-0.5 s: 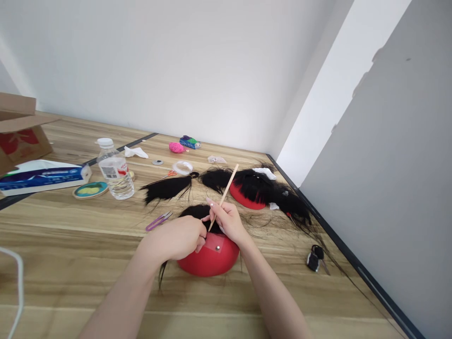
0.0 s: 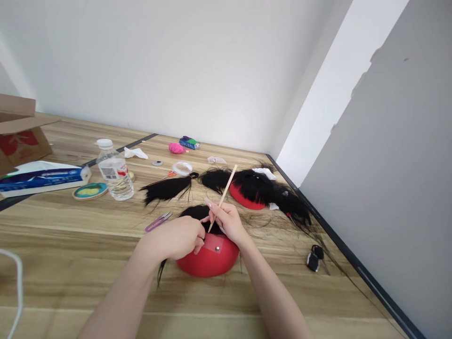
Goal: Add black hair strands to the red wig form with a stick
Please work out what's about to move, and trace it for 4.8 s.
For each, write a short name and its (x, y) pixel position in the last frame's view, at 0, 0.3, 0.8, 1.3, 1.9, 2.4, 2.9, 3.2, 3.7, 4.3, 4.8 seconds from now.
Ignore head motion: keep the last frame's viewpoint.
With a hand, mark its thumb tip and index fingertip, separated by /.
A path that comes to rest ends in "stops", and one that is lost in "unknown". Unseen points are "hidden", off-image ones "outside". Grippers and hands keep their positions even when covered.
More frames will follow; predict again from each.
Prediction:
wooden stick: (223, 198) (223, 198) (223, 198) (224, 198) (226, 199) (225, 201) (228, 201) stops
left hand: (194, 243)/(193, 256) (195, 243)/(193, 256) (195, 243)/(193, 257) (196, 243)/(194, 257) (192, 250)/(193, 264) (191, 251)/(192, 265) (187, 248)/(188, 260) (187, 249)/(187, 260) (185, 252)/(186, 262) (186, 253)/(184, 265) (185, 250)/(182, 260)
right hand: (210, 204)/(212, 222) (210, 204)/(211, 225) (211, 205)/(210, 223) (211, 206)/(212, 223) (215, 203)/(212, 224) (206, 210)/(210, 230) (212, 210)/(214, 229) stops

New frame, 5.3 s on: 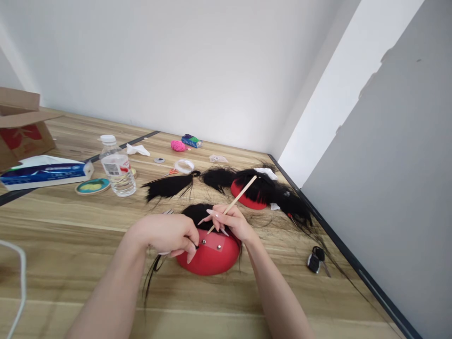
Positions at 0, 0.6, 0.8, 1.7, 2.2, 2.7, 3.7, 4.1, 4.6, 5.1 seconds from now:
thin lock of black hair: (157, 261) (156, 257) (156, 256) (157, 256) (160, 256) (159, 256) (161, 254) (160, 254) (155, 253) (150, 251)
left hand: (187, 251)/(185, 265) (187, 247)/(184, 257) (188, 247)/(184, 257) (189, 247)/(184, 256) (192, 247)/(187, 257) (193, 247)/(186, 256) (193, 244)/(189, 254) (190, 243)/(187, 253) (188, 239)/(185, 249) (190, 237)/(182, 249)
right hand: (213, 213)/(218, 232) (213, 212)/(218, 230) (214, 211)/(217, 229) (212, 207)/(215, 223) (214, 204)/(216, 222) stops

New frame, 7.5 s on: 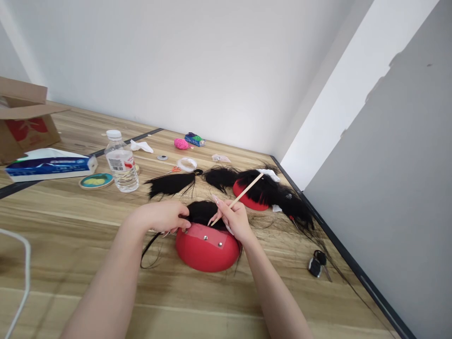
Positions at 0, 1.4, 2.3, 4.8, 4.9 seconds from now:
wooden stick: (237, 199) (237, 199) (233, 197) (242, 191) (241, 191)
thin lock of black hair: (151, 242) (145, 237) (153, 220) (138, 204) (139, 203)
left hand: (191, 227)/(180, 231) (196, 220)/(186, 231) (189, 186)/(179, 197) (165, 161)/(152, 178) (165, 161)/(153, 178)
right hand: (217, 201)/(219, 219) (218, 201)/(220, 219) (214, 204)/(216, 218) (231, 192)/(230, 204) (231, 192)/(230, 204)

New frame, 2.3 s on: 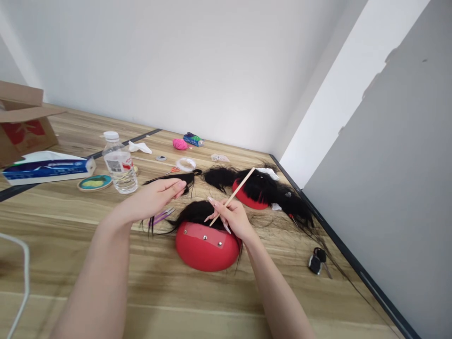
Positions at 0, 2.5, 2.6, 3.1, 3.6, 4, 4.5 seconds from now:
wooden stick: (232, 197) (241, 190) (240, 191) (244, 195) (266, 195) (250, 188) (228, 194)
thin lock of black hair: (152, 221) (137, 205) (137, 204) (141, 204) (140, 206) (143, 205) (145, 207)
left hand: (187, 186)/(178, 198) (163, 162)/(150, 179) (163, 162)/(151, 179) (167, 162)/(154, 180) (166, 164)/(153, 181) (171, 165)/(158, 182) (172, 166)/(161, 185)
right hand: (213, 204)/(215, 218) (230, 191)/(229, 204) (230, 192)/(229, 204) (236, 191)/(235, 202) (247, 189)/(247, 195) (234, 193)/(232, 203) (214, 202)/(219, 215)

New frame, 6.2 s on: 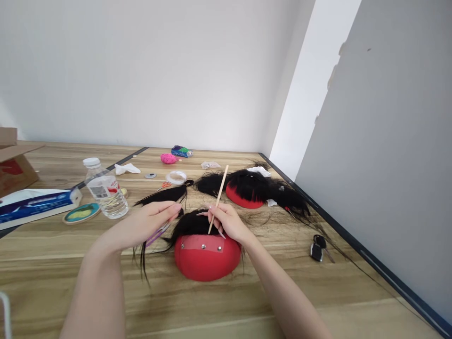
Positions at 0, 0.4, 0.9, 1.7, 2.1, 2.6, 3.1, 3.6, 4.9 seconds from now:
wooden stick: (218, 199) (222, 202) (223, 200) (222, 201) (222, 202) (221, 201) (221, 201) (221, 201) (253, 206)
thin lock of black hair: (143, 250) (169, 267) (176, 267) (167, 278) (165, 282) (173, 288) (175, 297) (178, 286) (177, 235)
left hand: (183, 210)/(173, 222) (206, 234)/(194, 250) (206, 228)/(199, 246) (198, 242)/(197, 258) (194, 255)/(193, 267) (190, 261)/(186, 270) (204, 271)/(200, 288) (205, 287)/(209, 301) (196, 205)/(197, 215)
right hand: (208, 204)/(211, 222) (213, 202)/(212, 223) (214, 202)/(212, 223) (214, 202)/(212, 223) (213, 202)/(212, 223) (212, 202)/(211, 223) (212, 202)/(211, 222) (211, 201)/(210, 222) (227, 190)/(219, 185)

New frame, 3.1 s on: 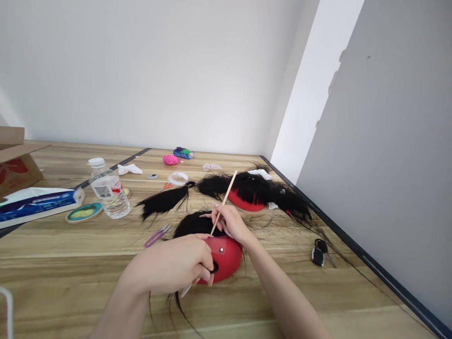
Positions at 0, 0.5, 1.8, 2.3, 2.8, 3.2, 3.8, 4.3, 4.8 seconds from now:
wooden stick: (224, 202) (224, 202) (256, 208) (265, 236) (284, 229) (302, 259) (266, 260) (256, 254) (243, 256)
thin lock of black hair: (177, 297) (180, 286) (180, 235) (188, 243) (173, 242) (199, 200) (212, 205) (212, 207) (180, 248)
left hand: (206, 271)/(202, 289) (208, 288)/(211, 302) (200, 205)/(200, 215) (206, 203)/(203, 218) (192, 195)/(194, 207) (202, 195)/(204, 212) (212, 201)/(218, 213) (212, 201)/(215, 217) (195, 199)/(196, 223)
right hand: (215, 203)/(213, 224) (214, 202)/(212, 224) (230, 191)/(222, 186) (226, 209)/(217, 209) (248, 201)/(244, 203) (245, 216)/(232, 197) (224, 208)/(214, 203) (225, 208)/(211, 203) (213, 213)/(201, 219)

